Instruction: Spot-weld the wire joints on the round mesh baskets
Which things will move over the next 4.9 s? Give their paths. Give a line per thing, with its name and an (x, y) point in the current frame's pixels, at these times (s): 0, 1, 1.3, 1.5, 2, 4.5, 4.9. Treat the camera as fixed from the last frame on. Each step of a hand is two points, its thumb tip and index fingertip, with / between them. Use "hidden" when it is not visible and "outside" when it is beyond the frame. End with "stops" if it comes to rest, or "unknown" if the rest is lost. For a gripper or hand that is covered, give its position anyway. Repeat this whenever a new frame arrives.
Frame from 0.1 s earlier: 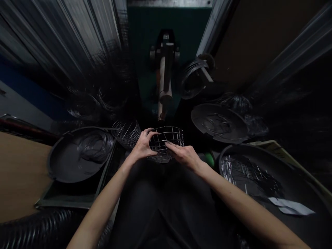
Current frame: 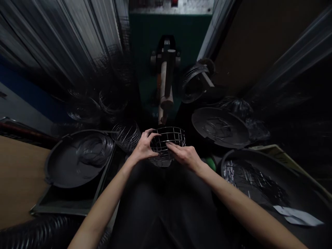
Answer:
round wire mesh basket: (167, 145) (163, 136) (162, 133) (162, 132) (161, 127) (166, 163) (163, 160)
left hand: (158, 152)/(160, 135) (157, 142)/(157, 125) (157, 138)/(156, 121) (158, 135)/(157, 119) (158, 129)/(155, 108) (158, 171)/(157, 150) (157, 167)/(154, 145)
right hand: (173, 150)/(166, 144) (168, 139)/(163, 134) (170, 132)/(169, 131) (168, 129)/(170, 128) (179, 131)/(180, 131) (241, 190)/(245, 193) (188, 178)/(190, 174)

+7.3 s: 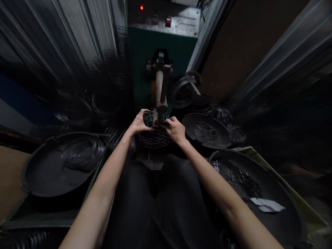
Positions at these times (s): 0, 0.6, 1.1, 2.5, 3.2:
round wire mesh basket: (157, 129) (153, 129) (147, 140) (156, 138) (155, 128)
left hand: (154, 129)/(150, 111) (143, 140)/(132, 123) (138, 147)/(138, 129) (151, 139)/(152, 124) (153, 128)/(152, 108)
right hand: (162, 124)/(162, 123) (187, 181)/(184, 182) (157, 150)/(155, 149) (162, 137)/(160, 133) (162, 123)/(163, 122)

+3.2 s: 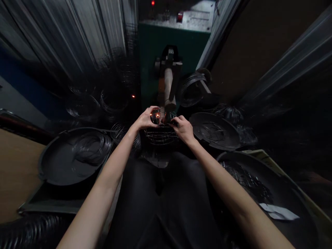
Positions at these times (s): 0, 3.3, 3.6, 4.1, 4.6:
round wire mesh basket: (162, 127) (160, 129) (161, 128) (159, 148) (166, 143)
left hand: (160, 127)/(160, 107) (149, 144)/(138, 125) (152, 136)/(142, 117) (156, 153)/(154, 133) (160, 150)/(158, 134)
right hand: (169, 122)/(171, 122) (235, 184)/(241, 190) (209, 180)/(213, 179) (168, 155)/(166, 154) (167, 148)/(162, 143)

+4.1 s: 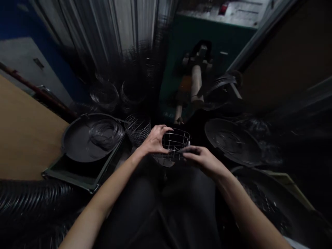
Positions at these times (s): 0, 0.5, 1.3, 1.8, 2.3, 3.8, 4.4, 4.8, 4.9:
round wire mesh basket: (174, 145) (181, 141) (180, 136) (179, 132) (181, 126) (176, 139) (182, 135) (179, 133) (180, 133)
left hand: (169, 149)/(171, 129) (174, 147)/(175, 131) (177, 137)/(177, 122) (178, 129)/(176, 116) (179, 123)/(176, 104) (165, 144)/(169, 128) (174, 138)/(178, 124) (174, 135)/(177, 121) (175, 134)/(177, 120)
right hand: (183, 154)/(180, 153) (182, 147)/(176, 141) (183, 136)/(179, 132) (188, 128)/(186, 127) (198, 124)/(195, 124) (174, 142)/(175, 140) (186, 140)/(180, 136) (187, 136)/(180, 132) (187, 136)/(182, 131)

